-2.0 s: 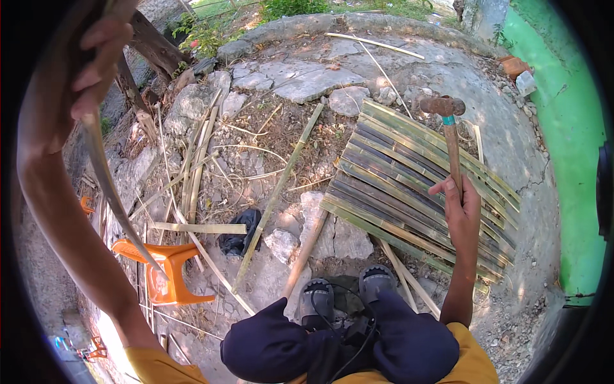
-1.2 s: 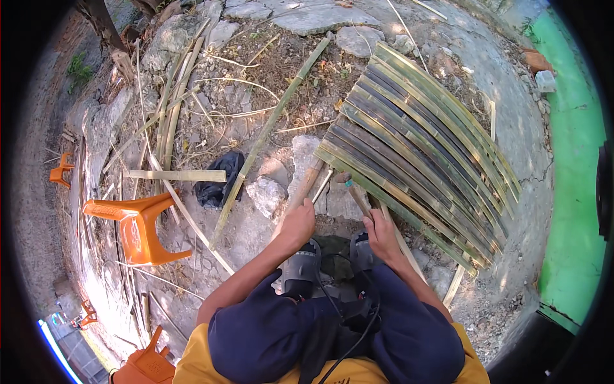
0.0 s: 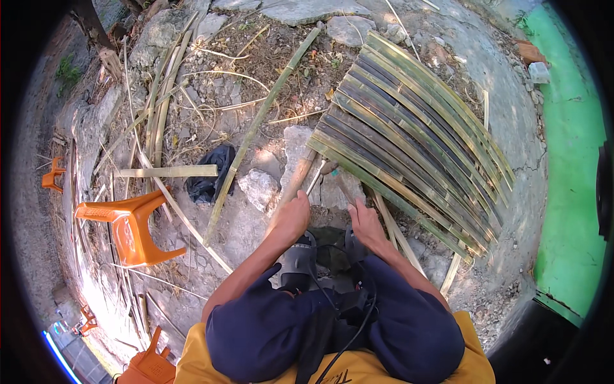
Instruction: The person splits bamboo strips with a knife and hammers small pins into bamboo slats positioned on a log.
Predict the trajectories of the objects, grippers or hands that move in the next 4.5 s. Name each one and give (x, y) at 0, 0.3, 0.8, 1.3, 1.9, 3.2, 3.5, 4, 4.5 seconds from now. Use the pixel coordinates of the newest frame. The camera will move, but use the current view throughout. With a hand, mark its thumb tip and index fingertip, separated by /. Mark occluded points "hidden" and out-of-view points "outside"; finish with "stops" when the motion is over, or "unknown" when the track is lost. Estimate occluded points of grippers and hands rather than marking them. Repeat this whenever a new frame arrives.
hammer with wooden handle and teal band: (344, 189) (345, 176) (341, 181) (343, 187) (344, 190) (344, 219) (349, 216) (353, 201) (354, 197)
long dark-skinned bamboo slat: (315, 180) (315, 178) (314, 179) (313, 181) (310, 183) (230, 237) (167, 191) (180, 139) (185, 115)
left hand: (302, 202)/(299, 198) (299, 204)/(298, 201) (301, 204)/(298, 201) (300, 203)/(298, 200) (308, 198)/(299, 203) (302, 205)/(285, 220) (304, 205)/(273, 207) (321, 180)/(304, 177) (318, 170)/(312, 169)
right hand: (353, 203)/(356, 204) (351, 196)/(355, 195) (346, 202)/(351, 198) (348, 203)/(352, 199) (351, 209)/(355, 207) (361, 232)/(361, 221) (358, 229)/(360, 221) (362, 220)/(364, 214) (362, 214)/(362, 206)

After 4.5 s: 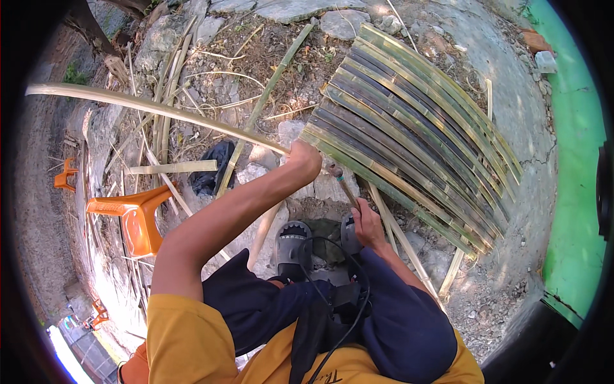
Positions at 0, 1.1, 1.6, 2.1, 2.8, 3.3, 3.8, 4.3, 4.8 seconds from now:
long dark-skinned bamboo slat: (182, 115) (214, 240) (214, 241) (213, 242) (209, 239) (207, 232) (256, 213) stops
left hand: (310, 163)/(305, 163) (303, 190)/(299, 191) (311, 188)/(296, 189) (309, 188)/(294, 189) (312, 187)/(297, 187) (309, 184)/(293, 187) (303, 182)/(291, 202) stops

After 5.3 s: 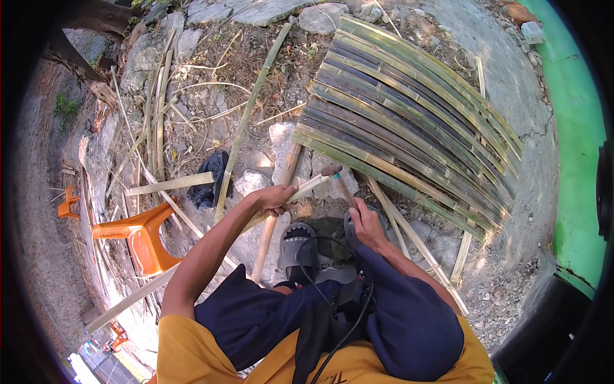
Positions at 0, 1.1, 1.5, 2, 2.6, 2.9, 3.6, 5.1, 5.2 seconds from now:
hammer with wooden handle and teal band: (344, 190) (340, 193) (358, 187) (358, 186) (350, 181) (356, 182) (357, 177) (294, 124) (290, 123)
long dark-skinned bamboo slat: (257, 220) (256, 221) (152, 294) (310, 177) (246, 264) (245, 263) (266, 132) (244, 223) (242, 226)
left hand: (299, 183)/(293, 203) (298, 184)/(291, 204) (311, 195)/(296, 197) (304, 191)/(294, 186) (298, 190)/(296, 183) (293, 192)/(292, 183) (259, 145)/(255, 145) (268, 147)/(260, 148) (265, 150)/(257, 151)
right hand: (353, 208)/(353, 198) (350, 210)/(351, 201) (364, 205)/(363, 198) (363, 203)/(360, 197) (356, 199)/(356, 191) (362, 201)/(362, 193) (363, 195)/(361, 187) (303, 140)/(304, 127) (300, 140)/(300, 126)

